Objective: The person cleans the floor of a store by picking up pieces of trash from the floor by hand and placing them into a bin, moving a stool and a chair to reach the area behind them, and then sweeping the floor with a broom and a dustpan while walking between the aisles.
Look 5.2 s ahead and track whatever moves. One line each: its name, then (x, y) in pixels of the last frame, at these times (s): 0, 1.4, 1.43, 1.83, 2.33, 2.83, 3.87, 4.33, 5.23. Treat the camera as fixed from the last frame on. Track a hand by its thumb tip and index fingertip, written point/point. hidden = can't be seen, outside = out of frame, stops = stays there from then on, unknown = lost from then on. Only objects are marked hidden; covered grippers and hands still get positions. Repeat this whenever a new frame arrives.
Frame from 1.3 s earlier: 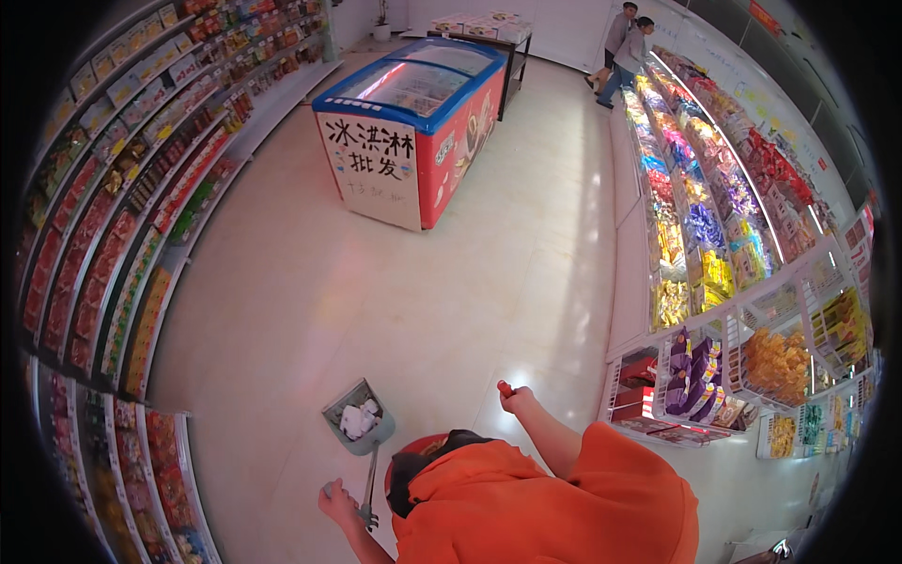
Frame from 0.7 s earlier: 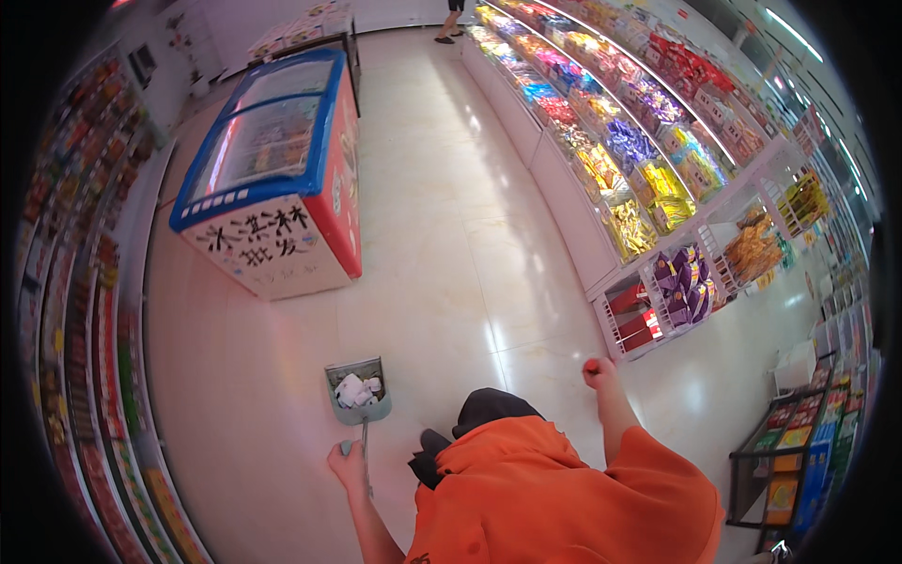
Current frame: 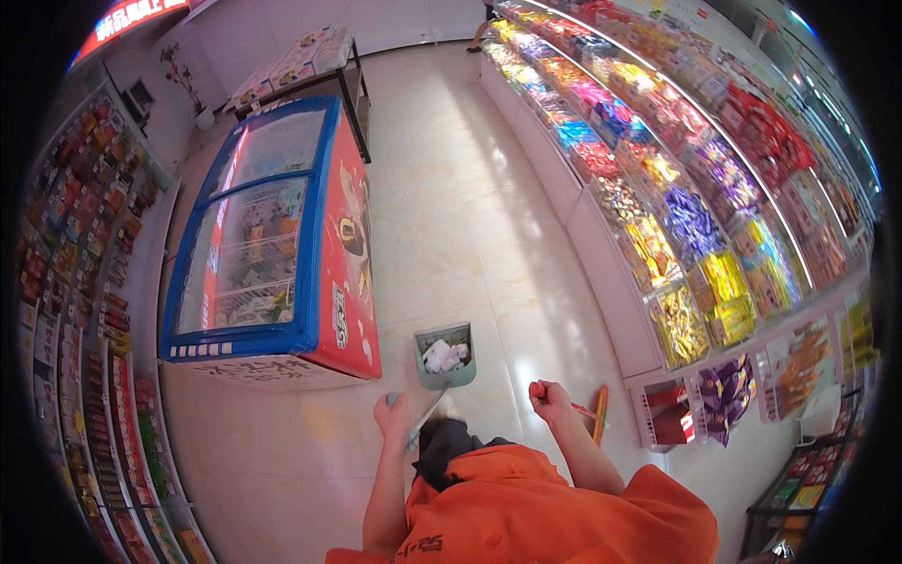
grey long-handled dustpan: (445, 358) (407, 157) (406, 156) (411, 153) (437, 125) (447, 69) (415, 36) (395, 30) (349, 24)
red-handled broom: (586, 413) (444, 136) (444, 136) (451, 152) (487, 111) (497, 73) (470, 53) (466, 50) (398, 28)
left hand: (405, 393)/(403, 399) (416, 161)/(411, 169) (416, 159)/(412, 167) (402, 154)/(395, 161) (429, 131)/(422, 140) (442, 77)/(441, 82) (422, 37)/(419, 42) (400, 30)/(397, 34) (352, 25)/(351, 29)
right hand: (540, 381)/(543, 382) (464, 152)/(467, 154) (462, 149)/(466, 152) (503, 158)/(498, 155) (530, 120)/(526, 123) (517, 81)/(518, 81) (465, 43)/(463, 43) (464, 48)/(463, 46) (396, 27)/(394, 27)

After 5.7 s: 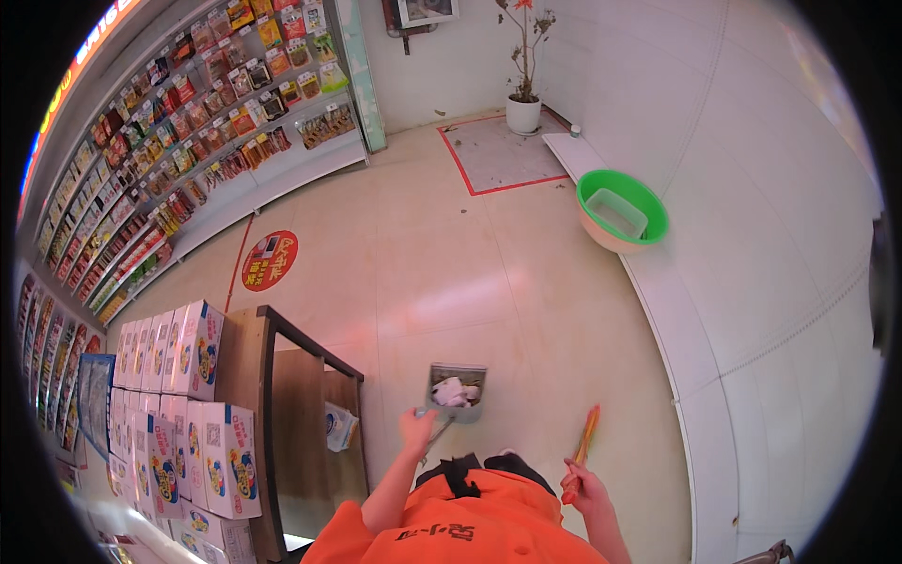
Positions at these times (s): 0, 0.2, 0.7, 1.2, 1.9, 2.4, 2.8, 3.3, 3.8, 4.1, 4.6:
grey long-handled dustpan: (457, 393) (434, 354) (434, 278) (464, 200) (444, 143) (444, 119) (454, 111) (463, 102) (472, 101) stops
red-handled broom: (582, 451) (584, 347) (529, 217) (492, 155) (498, 109) (484, 111) (511, 101) (516, 111) (521, 113) (501, 117) (491, 110)
left hand: (431, 411)/(425, 414) (421, 377)/(413, 385) (416, 290)/(417, 297) (448, 223)/(449, 226) (442, 152)/(442, 154) (431, 120)/(432, 120) (437, 110)/(437, 110) (437, 99)/(436, 99) (442, 95)/(438, 95) (452, 96)/(448, 96) (459, 98)/(456, 100)
right hand: (573, 466)/(566, 460) (583, 374)/(575, 371) (578, 252)/(574, 247) (539, 173)/(537, 173) (523, 115)/(523, 119) (506, 114)/(506, 118) (527, 99)/(528, 104) (522, 114)/(525, 118) (515, 116)/(519, 120) (489, 118)/(493, 122) (471, 109)/(476, 115)

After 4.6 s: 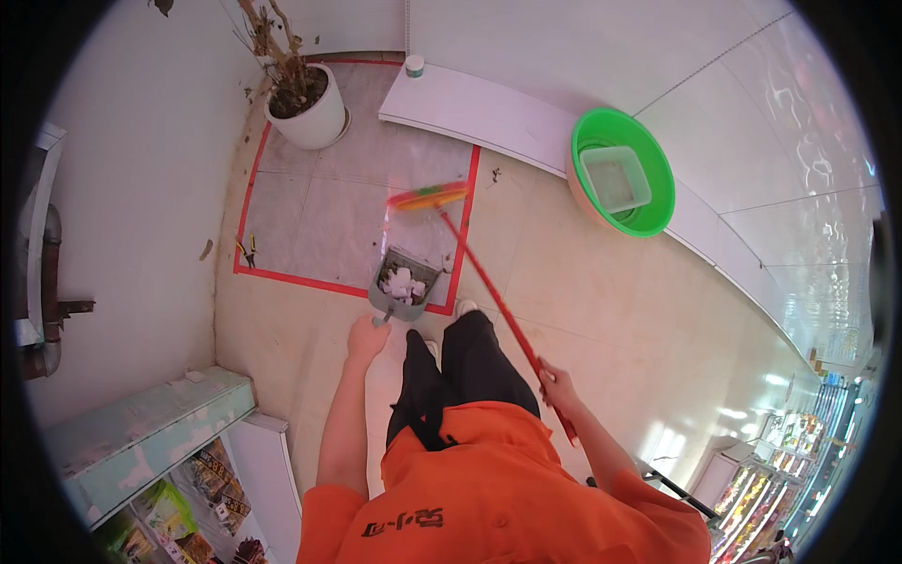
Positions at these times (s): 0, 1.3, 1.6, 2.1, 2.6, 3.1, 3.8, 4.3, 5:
grey long-handled dustpan: (403, 286) (385, 328) (376, 335) (362, 343) (353, 352) (341, 366) (339, 367) (379, 350) (559, 338)
red-handled broom: (488, 283) (448, 258) (466, 272) (433, 343) (437, 236) (405, 369) (386, 345) (466, 395) (603, 451)
left hand: (388, 323)/(377, 326) (384, 364)/(373, 358) (386, 371)/(375, 367) (377, 379)/(368, 377) (371, 403)/(361, 403) (364, 381)/(353, 377) (356, 384)/(344, 382) (369, 395)/(359, 399) (517, 338)/(505, 335)
right hand: (542, 371)/(540, 357) (500, 320)/(497, 306) (508, 339)/(506, 314) (535, 434)/(534, 414) (463, 281)/(463, 279) (532, 432)/(528, 415) (484, 400)/(478, 381) (524, 480)/(518, 465) (562, 478)/(565, 473)

